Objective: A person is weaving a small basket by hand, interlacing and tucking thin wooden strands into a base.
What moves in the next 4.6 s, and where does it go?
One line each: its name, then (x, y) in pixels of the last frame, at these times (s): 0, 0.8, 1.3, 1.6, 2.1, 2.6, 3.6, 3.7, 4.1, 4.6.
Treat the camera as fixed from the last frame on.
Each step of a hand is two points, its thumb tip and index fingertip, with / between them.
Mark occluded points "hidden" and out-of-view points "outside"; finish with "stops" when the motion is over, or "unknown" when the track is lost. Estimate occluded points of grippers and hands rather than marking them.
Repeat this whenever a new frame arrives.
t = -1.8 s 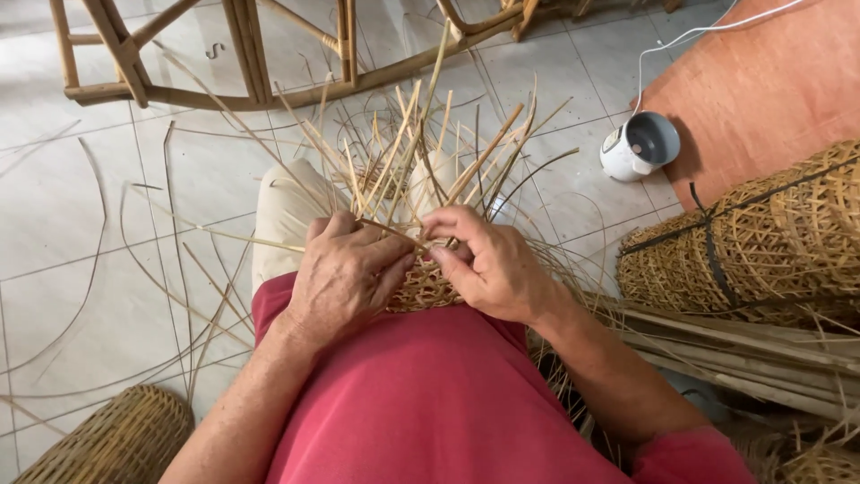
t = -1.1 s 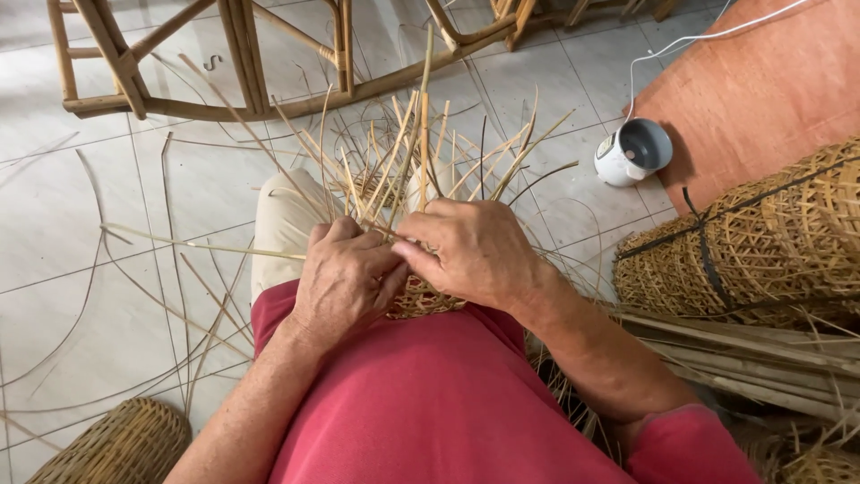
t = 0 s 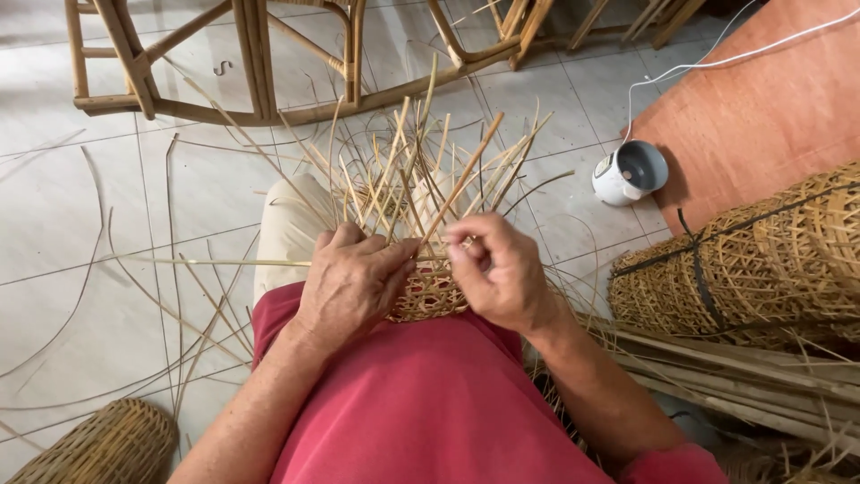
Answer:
left hand: (414, 258)/(416, 249) (417, 265)/(419, 254) (418, 263)/(418, 251) (413, 262)/(410, 255) (414, 265)/(415, 258) (410, 234)/(408, 229) (407, 247)/(401, 237) (405, 245)/(403, 230) (399, 249)/(400, 230) (405, 251)/(397, 245)
right hand: (451, 251)/(447, 233) (434, 272)/(424, 222) (434, 271)/(414, 217) (431, 272)/(413, 223) (427, 274)/(416, 240) (429, 262)/(416, 200) (416, 269)/(413, 222) (418, 270)/(417, 223) (425, 263)/(407, 232) (424, 269)/(419, 243)

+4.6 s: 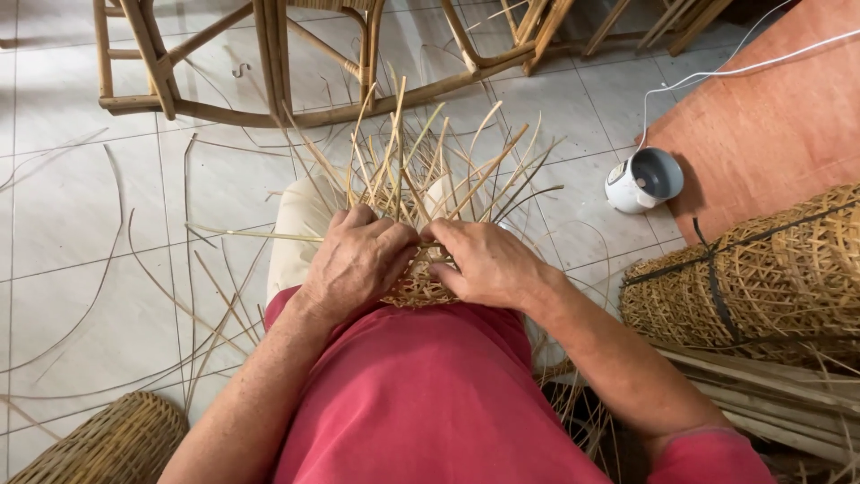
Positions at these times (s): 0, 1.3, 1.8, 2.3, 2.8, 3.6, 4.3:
left hand: (414, 249)/(407, 243) (419, 218)/(427, 218) (379, 223)/(370, 221) (396, 194)/(402, 203) (311, 263)/(289, 288) (401, 256)/(411, 226) (422, 241)/(422, 235)
right hand: (434, 268)/(429, 242) (440, 245)/(434, 253) (435, 247)/(425, 251) (437, 248)/(427, 245) (436, 250)/(430, 250) (446, 235)/(433, 238) (447, 237)/(443, 248)

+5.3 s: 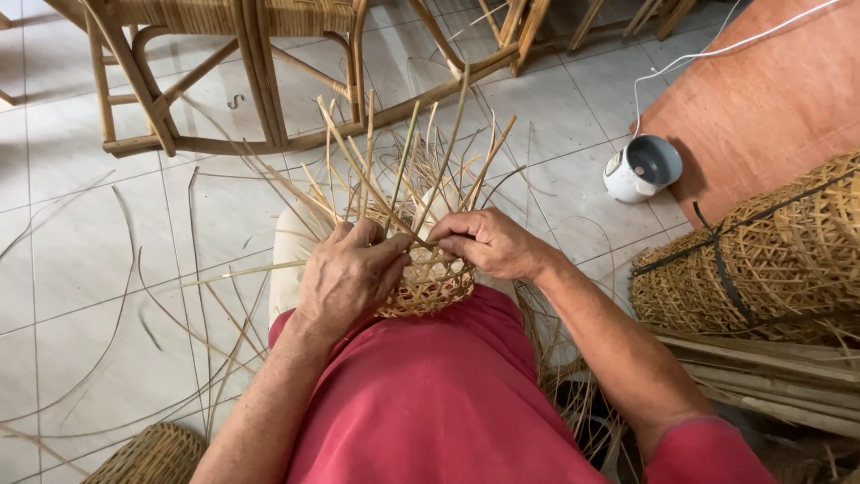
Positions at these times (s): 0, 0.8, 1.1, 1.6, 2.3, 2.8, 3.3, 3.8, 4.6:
left hand: (401, 255)/(402, 250) (410, 252)/(392, 258) (414, 254)/(396, 261) (403, 249)/(389, 252) (411, 267)/(399, 260) (409, 272)/(402, 262) (413, 273)/(411, 249) (411, 267)/(410, 246) (419, 277)/(405, 253)
right hand: (441, 242)/(428, 248) (427, 286)/(443, 233) (442, 267)/(454, 235) (480, 221)/(462, 218) (432, 243)/(416, 204) (408, 236)/(394, 230) (416, 220)/(418, 195) (434, 225)/(408, 214) (432, 226)/(408, 232)

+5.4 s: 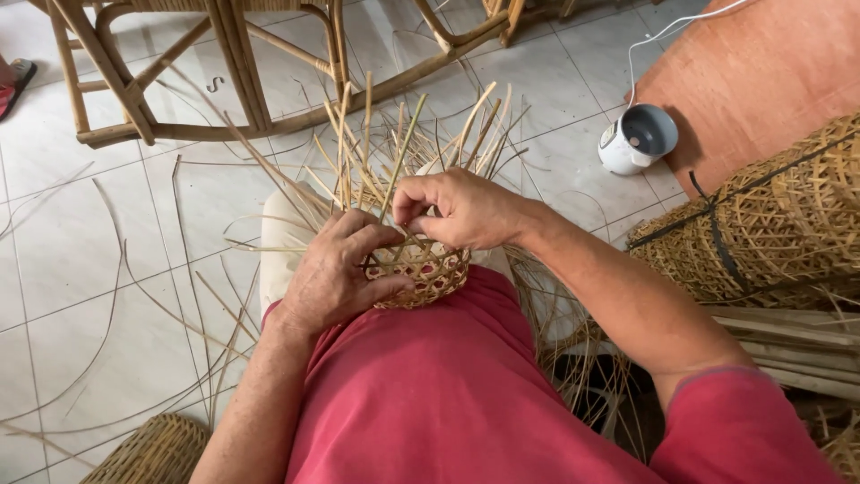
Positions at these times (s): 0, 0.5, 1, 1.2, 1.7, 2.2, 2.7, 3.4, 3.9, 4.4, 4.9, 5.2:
small partly woven basket: (418, 261) (417, 258) (415, 262) (412, 263) (413, 262) (408, 267) (405, 269) (402, 272) (400, 263) (403, 263) stops
left hand: (415, 283)/(398, 240) (412, 265)/(407, 244) (412, 271)/(385, 231) (413, 273)/(382, 226) (388, 277)/(376, 257) (379, 235)/(420, 221) (388, 241)/(377, 230) (356, 238)/(365, 242) (366, 228)/(378, 219) (344, 192)/(356, 180) (337, 296)/(349, 267) (365, 261)/(369, 237)
right hand: (414, 223)/(402, 222) (457, 191)/(402, 184) (421, 236)/(395, 219) (415, 241)/(402, 241) (421, 244)/(415, 247) (414, 250)/(411, 256) (420, 255)/(434, 258) (415, 263)/(418, 265) (420, 249)/(426, 257) (423, 260)/(411, 263) (422, 261)/(404, 258) (420, 256)/(405, 258)

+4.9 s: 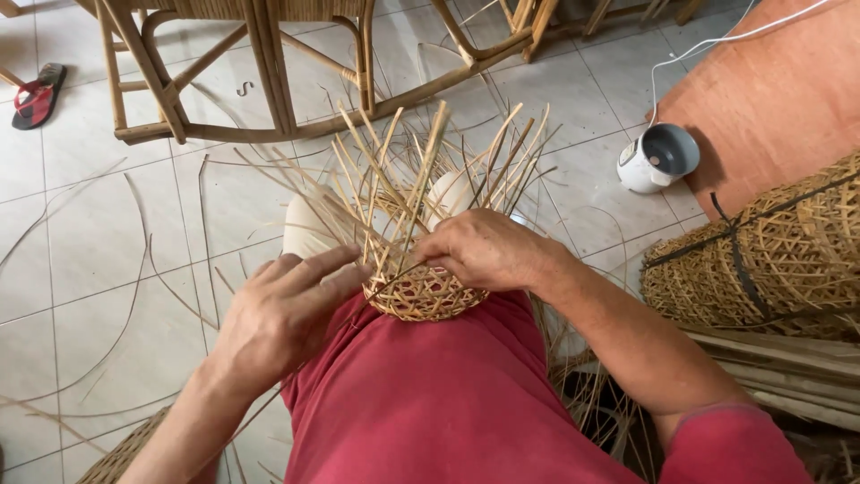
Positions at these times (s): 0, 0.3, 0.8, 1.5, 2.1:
left hand: (353, 297)/(366, 268) (382, 263)/(386, 239) (389, 328)/(396, 316) (408, 254)/(417, 250) (407, 264)/(423, 256)
right hand: (436, 266)/(419, 262) (435, 261)/(420, 262) (437, 253)/(421, 251) (435, 269)/(438, 261) (441, 262)/(433, 252)

